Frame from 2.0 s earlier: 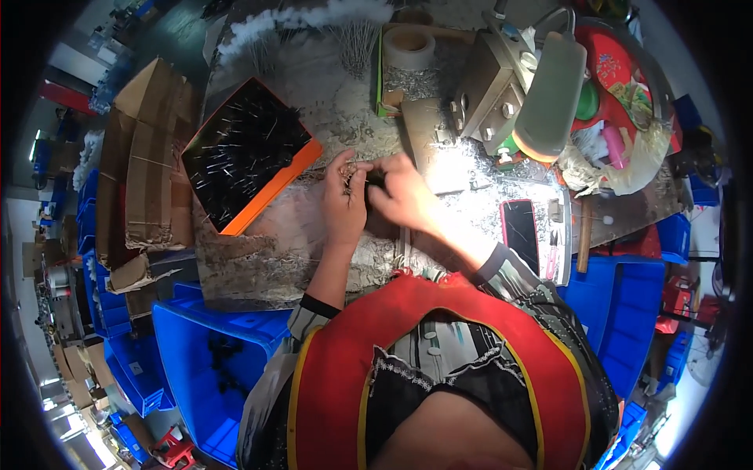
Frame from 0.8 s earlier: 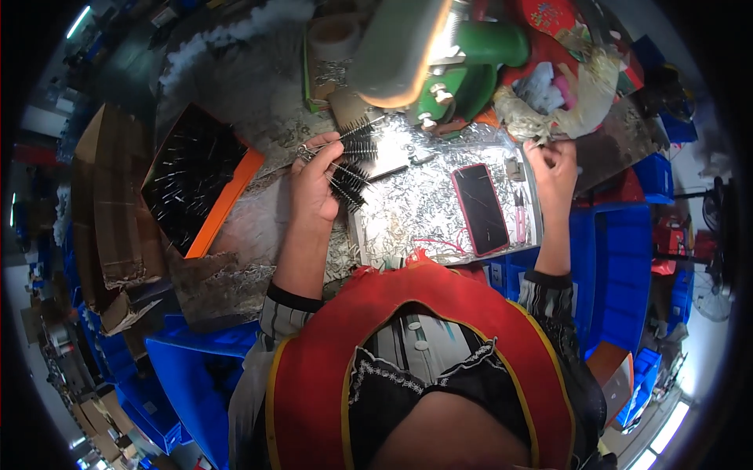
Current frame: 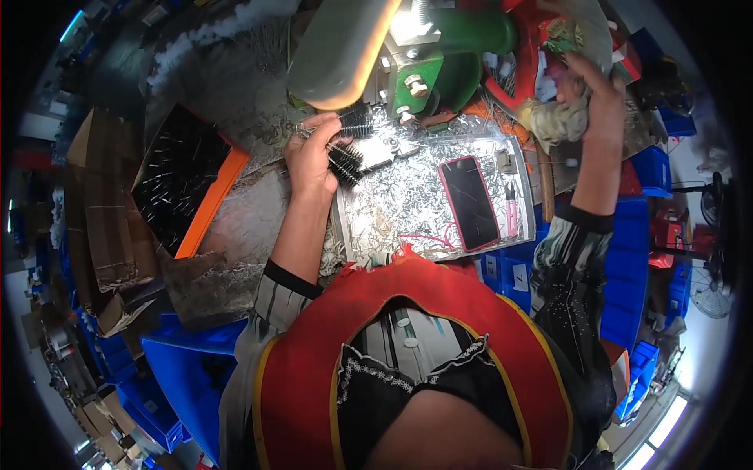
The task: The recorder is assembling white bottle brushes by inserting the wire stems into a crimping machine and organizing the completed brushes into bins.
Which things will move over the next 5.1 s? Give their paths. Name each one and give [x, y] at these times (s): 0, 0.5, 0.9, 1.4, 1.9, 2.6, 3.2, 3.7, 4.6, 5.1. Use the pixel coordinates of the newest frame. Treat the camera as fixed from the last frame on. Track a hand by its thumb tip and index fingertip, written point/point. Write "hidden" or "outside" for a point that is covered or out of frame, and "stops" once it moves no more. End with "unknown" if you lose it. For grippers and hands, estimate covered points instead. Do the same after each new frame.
bunch of black bottle brushes: [339, 146] [338, 146] [336, 143] [339, 138] [335, 141] [336, 137] [336, 136] [333, 129] [337, 123] [334, 121]
single black bottle brush: hidden hidden hidden hidden hidden hidden hidden [363, 180] [377, 198] [377, 198]
cloth-wrapped machine handwheel: [558, 61] [555, 59] [557, 59] [560, 62] [546, 57] [547, 55] [546, 54] [550, 54] [546, 48] [559, 56]
left hand: [331, 124]/[326, 120] [332, 126]/[326, 119] [329, 122]/[322, 116] [336, 119]/[327, 114] [328, 121]/[318, 116] [331, 116]/[318, 109] [336, 114]/[322, 108] [324, 115]/[315, 111] [337, 105]/[330, 102] [325, 101]/[322, 101]
right hand: [556, 67]/[552, 74] [553, 72]/[551, 73] [571, 54]/[569, 66] [561, 68]/[561, 75] [551, 76]/[551, 80] [551, 76]/[550, 80] [538, 93]/[539, 90] [546, 89]/[545, 85] [533, 97]/[534, 97] [569, 48]/[571, 64]

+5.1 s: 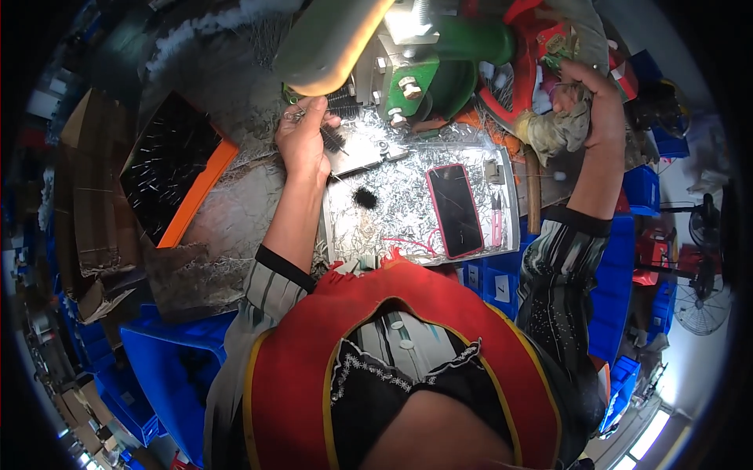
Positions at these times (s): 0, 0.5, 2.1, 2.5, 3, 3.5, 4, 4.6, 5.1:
bunch of black bottle brushes: [328, 119] [326, 127] [133, 365] hidden hidden hidden hidden hidden hidden
single black bottle brush: [365, 197] [365, 197] [365, 197] [359, 198] [327, 201] [298, 205] [271, 208] [262, 202] [262, 202]
cloth-wrapped machine handwheel: [558, 70] [544, 68] [532, 51] stops
bunch of white bottle brushes: [268, 23] [268, 23] [268, 23] [268, 23] [268, 23] [274, 20] [254, 22] [210, 48] [206, 91]
left hand: [321, 98]/[318, 98] [326, 106]/[321, 101] [145, 369]/[136, 362] [149, 339]/[125, 335] [261, 42]/[237, 45] [273, 43]/[259, 40] [262, 25]/[257, 30] [225, 42]/[229, 39] [223, 91]/[229, 80]
right hand: [568, 63]/[569, 78] [539, 105]/[538, 101] [504, 139]/[517, 134] [355, 201]/[366, 193] [277, 194]/[294, 199] [279, 214]/[296, 211] [284, 217]/[298, 213] [260, 123]/[270, 125] [243, 77]/[245, 95]

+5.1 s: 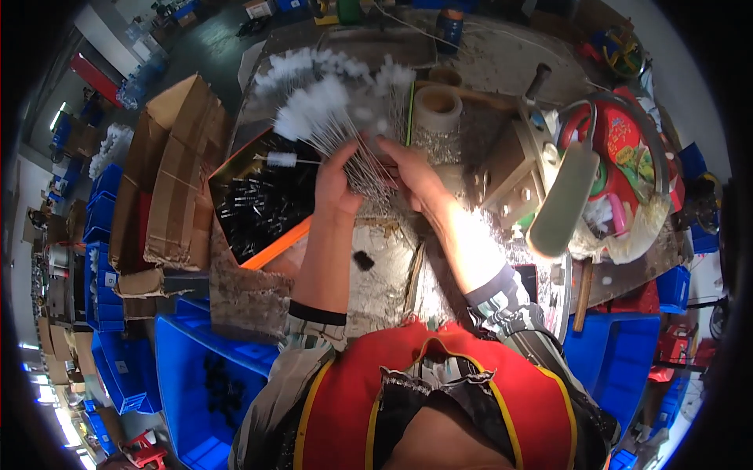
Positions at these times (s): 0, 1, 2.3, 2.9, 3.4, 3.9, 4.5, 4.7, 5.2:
bunch of white bottle brushes: [337, 139] [359, 208] [270, 238] [292, 261] [327, 267] [324, 258] [341, 278] [341, 296] [334, 294]
left hand: [353, 145]/[360, 135] [362, 223]/[365, 212] [317, 261]/[310, 250] [335, 261]/[342, 253] [348, 257]/[345, 242] [342, 274]/[333, 256] [344, 319]/[335, 315] [346, 347]/[337, 333] [323, 317]/[330, 300]
right hand: [381, 141]/[373, 157] [381, 231]/[377, 232] [379, 237]/[380, 241] [359, 310]/[343, 282] [338, 253]/[332, 213] [382, 241]/[375, 219] [354, 331]/[348, 322] [354, 329]/[352, 317] [353, 310]/[355, 300]

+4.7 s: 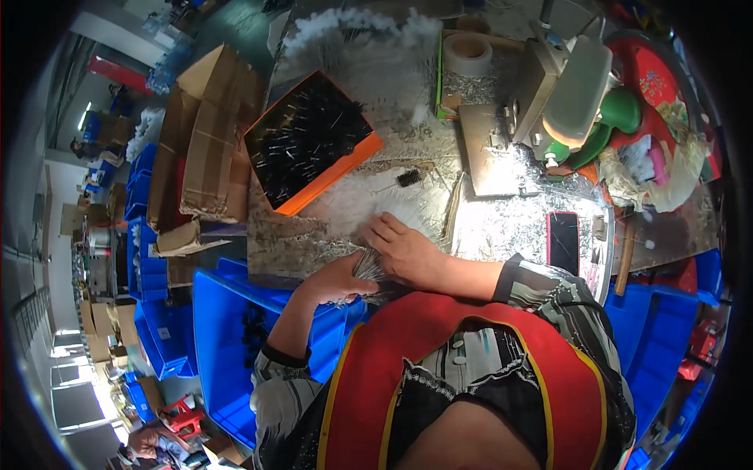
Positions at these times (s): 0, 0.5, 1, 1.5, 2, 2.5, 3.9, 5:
cloth-wrapped machine handwheel: [649, 125] [649, 125] [649, 125] [649, 125] [649, 125] [660, 146] stops
bunch of white bottle brushes: [374, 235] [365, 232] [366, 231] [459, 200] [468, 186] [460, 174] [451, 176] [456, 172]
left hand: [378, 291]/[371, 277] [355, 257]/[363, 239] [340, 226]/[346, 212] [448, 180]/[453, 172] [455, 164]/[459, 158] [453, 148]/[455, 141] [437, 147]/[439, 140] [446, 144]/[445, 135]
right hand: [387, 270]/[386, 258] [386, 251]/[390, 241] [428, 206]/[435, 160] [510, 179]/[511, 148] [577, 205]/[577, 193] [635, 173]/[636, 169] [659, 164]/[658, 165] [660, 167]/[654, 168]

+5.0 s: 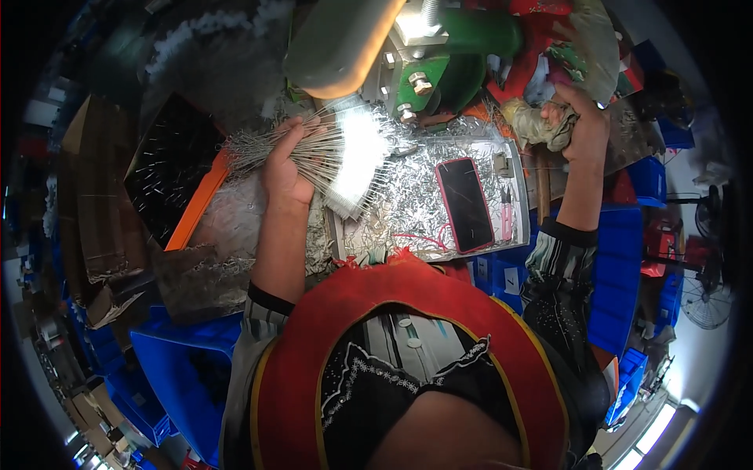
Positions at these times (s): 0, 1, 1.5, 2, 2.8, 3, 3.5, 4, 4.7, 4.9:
right hand: [562, 89]/[555, 92] [566, 81]/[564, 86] [553, 95]/[550, 98] [556, 92]/[550, 100] [563, 92]/[557, 93] [532, 104]/[532, 101] [554, 94]/[550, 93] [560, 89]/[556, 92] [538, 104]/[539, 101] [555, 94]/[553, 93]

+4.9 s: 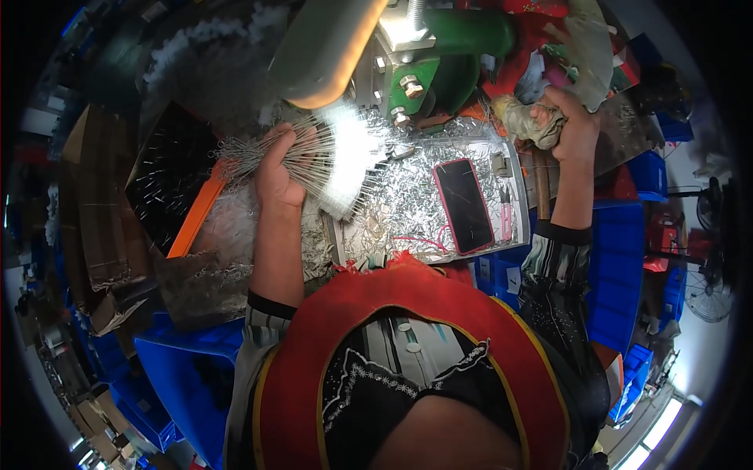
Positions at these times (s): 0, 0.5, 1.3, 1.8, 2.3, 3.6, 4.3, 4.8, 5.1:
left hand: [293, 134]/[287, 126] [296, 130]/[289, 122] [300, 129]/[297, 120] [307, 127]/[304, 119] [303, 133]/[297, 124] [296, 138]/[299, 128] [300, 132]/[299, 125] stops
right hand: [551, 91]/[550, 91] [553, 93]/[547, 91] [549, 92]/[547, 92] [554, 87]/[552, 93] [557, 84]/[555, 91] [553, 90]/[550, 89] [533, 102]/[530, 99] [556, 84]/[554, 88] [538, 99]/[536, 98]

